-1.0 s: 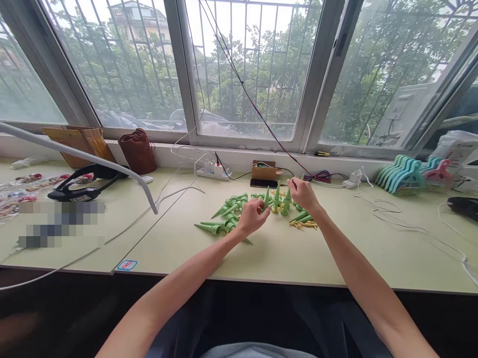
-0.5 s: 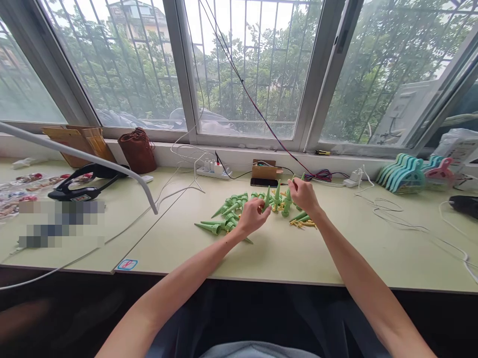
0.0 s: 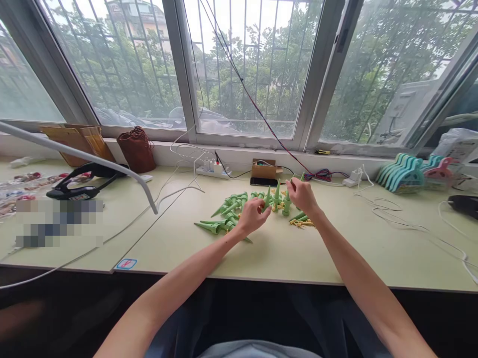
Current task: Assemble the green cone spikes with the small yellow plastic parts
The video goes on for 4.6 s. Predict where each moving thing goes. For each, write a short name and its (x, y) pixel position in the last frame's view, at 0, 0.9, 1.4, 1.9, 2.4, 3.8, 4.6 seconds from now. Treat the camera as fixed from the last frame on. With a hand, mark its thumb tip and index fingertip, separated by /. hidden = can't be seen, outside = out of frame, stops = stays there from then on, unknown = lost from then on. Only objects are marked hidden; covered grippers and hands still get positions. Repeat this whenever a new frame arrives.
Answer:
green cone spike: (267, 199) (268, 199) (259, 197) (260, 197) (260, 196) (224, 196) (238, 196)
pile of green cone spikes: (226, 216) (226, 216) (226, 216) (226, 216) (226, 216) (232, 217) (241, 214)
left hand: (270, 207)/(264, 213) (271, 208)/(264, 214) (263, 195)/(260, 200) (262, 195)/(259, 200) (264, 196)/(260, 204) (226, 201)/(222, 208) (239, 199)/(237, 206)
right hand: (287, 182)/(293, 191) (295, 176)/(301, 169) (269, 207)/(265, 208) (268, 209)/(265, 211) (268, 209)/(268, 214) (317, 197)/(313, 199) (312, 196)/(306, 197)

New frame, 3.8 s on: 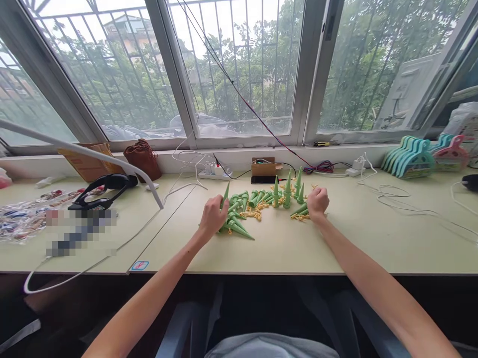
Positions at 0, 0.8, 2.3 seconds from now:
green cone spike: (225, 197) (239, 196) (249, 196)
pile of green cone spikes: (234, 216) (244, 213) (243, 204)
left hand: (227, 201)/(224, 209) (241, 198)/(239, 205) (251, 198)/(250, 204)
right hand: (319, 190)/(315, 192) (312, 189)/(307, 191) (263, 212)/(265, 219)

